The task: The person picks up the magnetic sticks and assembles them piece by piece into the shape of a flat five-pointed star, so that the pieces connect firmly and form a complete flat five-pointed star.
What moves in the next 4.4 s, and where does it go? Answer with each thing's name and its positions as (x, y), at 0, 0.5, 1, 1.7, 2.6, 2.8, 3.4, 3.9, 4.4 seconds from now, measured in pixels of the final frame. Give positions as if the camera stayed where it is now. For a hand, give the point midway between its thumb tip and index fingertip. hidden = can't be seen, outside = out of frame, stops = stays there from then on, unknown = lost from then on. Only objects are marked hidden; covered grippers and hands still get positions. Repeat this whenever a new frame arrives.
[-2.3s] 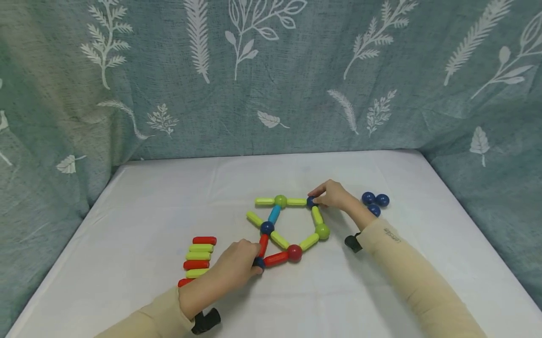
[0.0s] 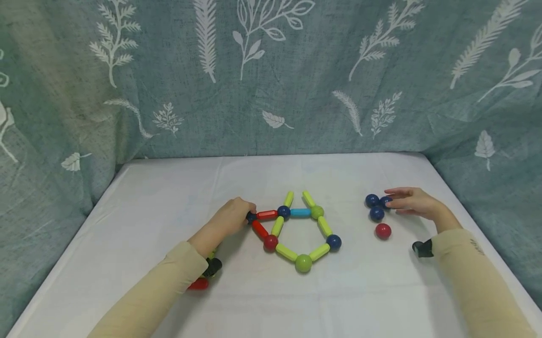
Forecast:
blue magnetic ball: (386, 202) (389, 199) (326, 178) (298, 187) (297, 187) (298, 188) (298, 188) (298, 188) (291, 187)
right hand: (371, 197) (374, 193) (315, 175) (287, 185) (286, 185) (287, 186) (297, 186) (321, 237) (323, 228)

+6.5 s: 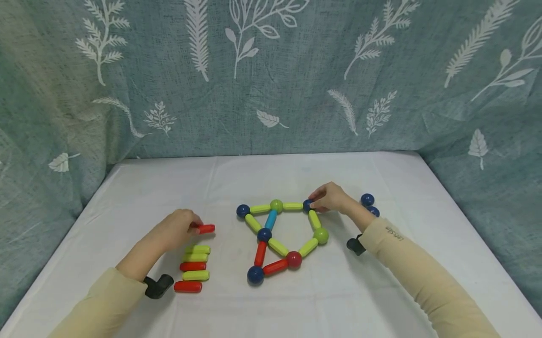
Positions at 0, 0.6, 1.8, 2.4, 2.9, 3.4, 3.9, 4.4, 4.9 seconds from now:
blue magnetic ball: (243, 211) (243, 211) (242, 213) (243, 211) (239, 222) (251, 263) (258, 269) stops
red magnetic stick: (204, 229) (285, 190) (282, 193) (282, 193) (272, 195) (249, 216) (249, 222) stops
lime green magnetic stick: (198, 250) (198, 250) (198, 250) (198, 250) (198, 250) (198, 250) (198, 250) (199, 249) (203, 240)
left hand: (195, 228) (271, 191) (241, 206) (237, 208) (233, 221) (243, 258) (246, 266) (190, 246) (192, 238)
right hand: (299, 201) (299, 202) (298, 202) (304, 215) (309, 222) (296, 202) stops

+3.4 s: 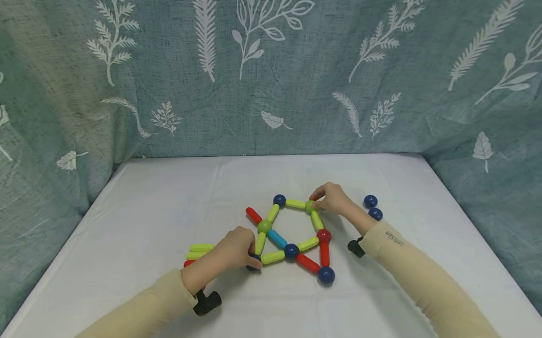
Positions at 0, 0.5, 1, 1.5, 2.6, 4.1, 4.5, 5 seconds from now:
blue magnetic ball: (255, 262) (262, 268) (262, 269) (262, 269) (262, 269) (247, 229) (252, 215) (252, 215)
red magnetic stick: (253, 216) (253, 222) (253, 222) (253, 222) (253, 222) (277, 198) (290, 198) (291, 198)
lime green magnetic stick: (202, 248) (202, 248) (204, 248) (207, 238) (262, 205) (294, 193) (308, 198) (308, 200)
left hand: (247, 257) (250, 264) (195, 244) (197, 236) (250, 200) (241, 229) (245, 215) (244, 215)
right hand: (300, 202) (297, 200) (298, 199) (297, 199) (297, 199) (315, 223) (317, 239) (319, 231)

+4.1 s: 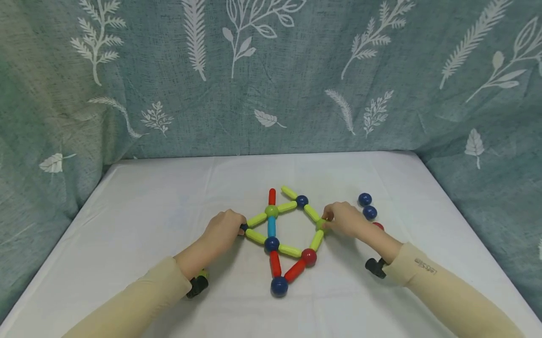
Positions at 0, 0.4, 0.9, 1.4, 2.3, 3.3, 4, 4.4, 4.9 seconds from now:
blue magnetic ball: (242, 229) (247, 216) stops
red magnetic stick: (272, 197) (285, 197) stops
lime green magnetic stick: (289, 192) (303, 197) stops
blue magnetic ball: (365, 199) (365, 199) (365, 199) (365, 199) (359, 186) (291, 185) stops
left hand: (235, 230) (239, 215) stops
right hand: (310, 222) (312, 238) (314, 229) (348, 189) (343, 184) (279, 184) (282, 184) (287, 184) (307, 222)

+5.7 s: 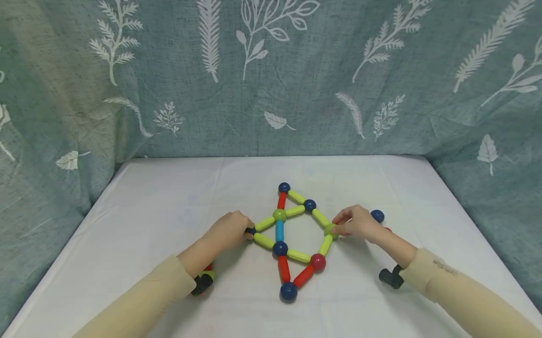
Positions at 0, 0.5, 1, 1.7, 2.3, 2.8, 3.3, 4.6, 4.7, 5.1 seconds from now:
blue magnetic ball: (250, 232) (264, 270) (270, 273) (267, 273) stops
red magnetic stick: (282, 201) (260, 219) (259, 224) stops
lime green magnetic stick: (296, 196) (269, 206) stops
blue magnetic ball: (284, 188) (252, 207) (248, 212) stops
lime green magnetic stick: hidden (201, 258) (201, 258) (201, 258) (201, 258) (202, 257) (240, 206) (291, 195) stops
left hand: (243, 234) (252, 270) (259, 275) (256, 275) (197, 255) (190, 256) (228, 208) (277, 197) stops
right hand: (319, 225) (306, 206) stops

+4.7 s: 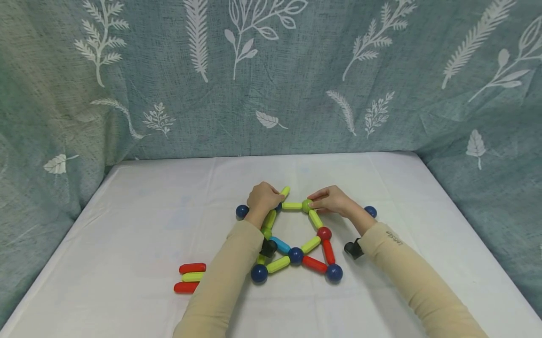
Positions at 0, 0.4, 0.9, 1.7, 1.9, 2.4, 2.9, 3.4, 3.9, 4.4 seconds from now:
blue magnetic ball: (259, 273) (259, 273) (259, 273) (259, 273) (259, 273) (282, 281) (320, 274) (330, 271) stops
red magnetic stick: (253, 223) (253, 223) (253, 223) (253, 223) (253, 223) (252, 237) (267, 258) (274, 264) stops
lime green magnetic stick: (259, 209) (259, 209) (259, 209) (259, 209) (259, 209) (251, 220) (254, 244) (260, 252) stops
blue magnetic ball: (242, 212) (242, 212) (243, 211) (244, 211) (244, 212) (236, 230) (248, 263) (256, 272) stops
lime green magnetic stick: (284, 194) (283, 194) (283, 194) (283, 194) (283, 194) (268, 197) (251, 214) (251, 222) stops
left hand: (270, 196) (267, 199) (239, 206) (237, 208) (236, 208) (230, 228) (240, 262) (247, 272) (196, 258) (182, 265)
right hand: (298, 202) (298, 202) (297, 202) (316, 238) (321, 264) (330, 247) (330, 215) (328, 208) stops

